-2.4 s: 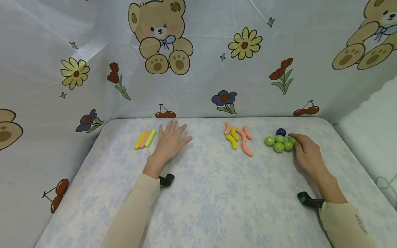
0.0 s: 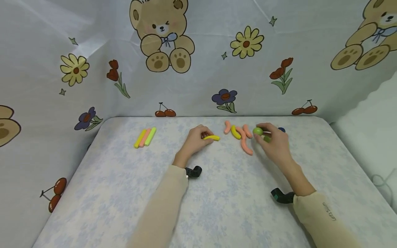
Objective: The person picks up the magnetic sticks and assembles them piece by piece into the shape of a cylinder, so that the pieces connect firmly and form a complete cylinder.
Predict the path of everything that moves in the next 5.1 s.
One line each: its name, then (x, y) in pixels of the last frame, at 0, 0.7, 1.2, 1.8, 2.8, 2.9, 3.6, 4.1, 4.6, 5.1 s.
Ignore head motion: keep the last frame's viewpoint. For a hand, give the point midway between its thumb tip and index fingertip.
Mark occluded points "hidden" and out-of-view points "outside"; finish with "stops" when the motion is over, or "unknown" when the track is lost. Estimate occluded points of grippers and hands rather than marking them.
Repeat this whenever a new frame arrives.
curved yellow magnetic stick: (212, 137) (211, 137) (211, 137) (208, 137) (204, 137) stops
green magnetic ball: (257, 132) (222, 139) (222, 140) (219, 140) (216, 138) (215, 138) (216, 139) (216, 138) (215, 136) (214, 132)
dark blue magnetic ball: (282, 130) (282, 130) (282, 130) (282, 130) (282, 131) (282, 131) (279, 132) (273, 128) (241, 131) (220, 145)
right hand: (259, 131) (222, 139) (223, 140) (251, 126) (285, 128) (284, 128) (282, 130) (277, 125) (244, 130) (221, 144)

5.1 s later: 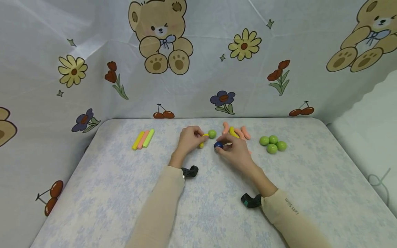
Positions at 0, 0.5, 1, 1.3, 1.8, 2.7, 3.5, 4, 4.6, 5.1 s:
dark blue magnetic ball: (218, 146) (212, 149) (209, 151) (205, 153) (204, 154) (203, 155) (199, 147) stops
curved yellow magnetic stick: (233, 132) (233, 132) (233, 132) (233, 132) (231, 135) (225, 139) (212, 152) stops
right hand: (219, 145) (213, 148) (220, 142) (231, 139) (233, 143) (229, 139) (216, 153) (215, 154) (222, 148) (254, 134)

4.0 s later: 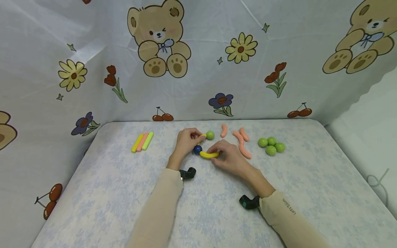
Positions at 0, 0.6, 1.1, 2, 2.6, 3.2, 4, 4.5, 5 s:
green magnetic ball: (262, 143) (262, 143) (258, 141) (250, 138) (224, 146) (221, 151) stops
right hand: (213, 156) (221, 149) (253, 135) (250, 137) (224, 147) (218, 156) (239, 140) (243, 145) (242, 146)

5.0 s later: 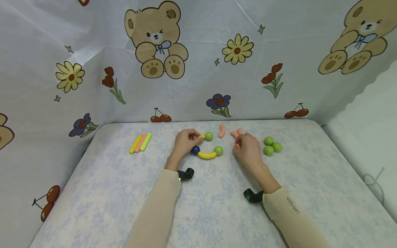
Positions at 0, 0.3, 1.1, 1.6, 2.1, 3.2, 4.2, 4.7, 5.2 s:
curved yellow magnetic stick: (199, 138) (199, 138) (204, 141) (205, 142) (205, 142) (202, 144) (196, 148) stops
green magnetic ball: (209, 136) (208, 136) (213, 141) (214, 142) (214, 143) (214, 142) (200, 138) stops
dark blue magnetic ball: (195, 150) (195, 150) (196, 153) (197, 153) (197, 154) (197, 152) (203, 157) stops
curved yellow magnetic stick: (207, 156) (207, 156) (207, 162) (207, 162) (206, 164) (205, 163) (215, 155) stops
green magnetic ball: (218, 150) (218, 150) (219, 157) (220, 159) (219, 162) (219, 161) (219, 144) stops
long curved pink magnetic stick: hidden (236, 147) (228, 148) (226, 148) (223, 151) (222, 150) (210, 138) stops
left hand: (205, 138) (204, 138) (209, 142) (209, 143) (210, 143) (209, 142) (194, 147) (137, 139) (137, 142)
right hand: (240, 146) (239, 148) (231, 139) (230, 139) (222, 143) (220, 144) (219, 148) (217, 149) (216, 151)

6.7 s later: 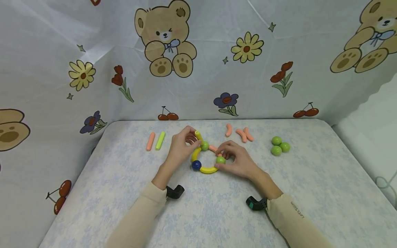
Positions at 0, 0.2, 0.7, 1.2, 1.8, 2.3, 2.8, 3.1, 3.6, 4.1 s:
curved yellow magnetic stick: (195, 154) (195, 155) (195, 152) (196, 149) (200, 144) stops
green magnetic ball: (205, 146) (205, 147) (205, 147) (207, 145) (210, 141) (210, 140) (210, 141) (210, 141) (211, 140) (213, 145)
dark blue magnetic ball: (196, 165) (194, 165) (192, 164) (193, 160) (196, 154) (196, 154) (197, 155) (197, 155) (197, 154) (192, 147)
curved yellow magnetic stick: (208, 170) (206, 172) (203, 171) (203, 168) (206, 163) (206, 163) (206, 163) (206, 163) (206, 163) (193, 160)
green magnetic ball: (220, 161) (219, 163) (216, 165) (217, 162) (219, 158) (219, 158) (219, 158) (219, 158) (219, 158) (206, 163)
straight yellow magnetic stick: (199, 137) (202, 138) (204, 136) (207, 134) (211, 130) (211, 130) (211, 129) (211, 129) (212, 130) (214, 134)
straight light green magnetic stick: (160, 141) (160, 141) (160, 141) (160, 141) (163, 137) (175, 133) (197, 146) (196, 144) (196, 145) (190, 138)
left hand: (202, 138) (205, 139) (207, 138) (189, 134) (165, 137) (178, 138) (199, 150) (199, 152) (198, 153) (194, 147)

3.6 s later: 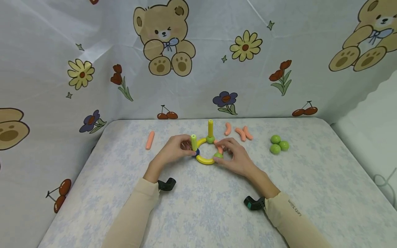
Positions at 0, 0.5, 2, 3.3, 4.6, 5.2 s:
curved yellow magnetic stick: (201, 142) (201, 141) (215, 139) stops
green magnetic ball: (210, 139) (212, 143) (222, 148) stops
dark blue magnetic ball: (196, 153) (191, 146) (204, 136) (208, 134) stops
curved yellow magnetic stick: (205, 161) (193, 159) (197, 145) (202, 138) stops
green magnetic ball: (218, 157) (205, 162) (200, 155) (200, 152) stops
long curved pink magnetic stick: (220, 147) (214, 154) stops
straight yellow magnetic stick: (210, 128) (213, 132) (224, 137) stops
straight light green magnetic stick: (194, 143) (189, 136) (204, 125) (208, 123) stops
straight pink magnetic stick: (150, 141) (150, 141) (151, 136) (199, 142) stops
left hand: (197, 151) (193, 146) (153, 136) (203, 145) (205, 146) (206, 155)
right hand: (217, 153) (220, 153) (222, 151) (223, 149) (223, 149) (269, 129)

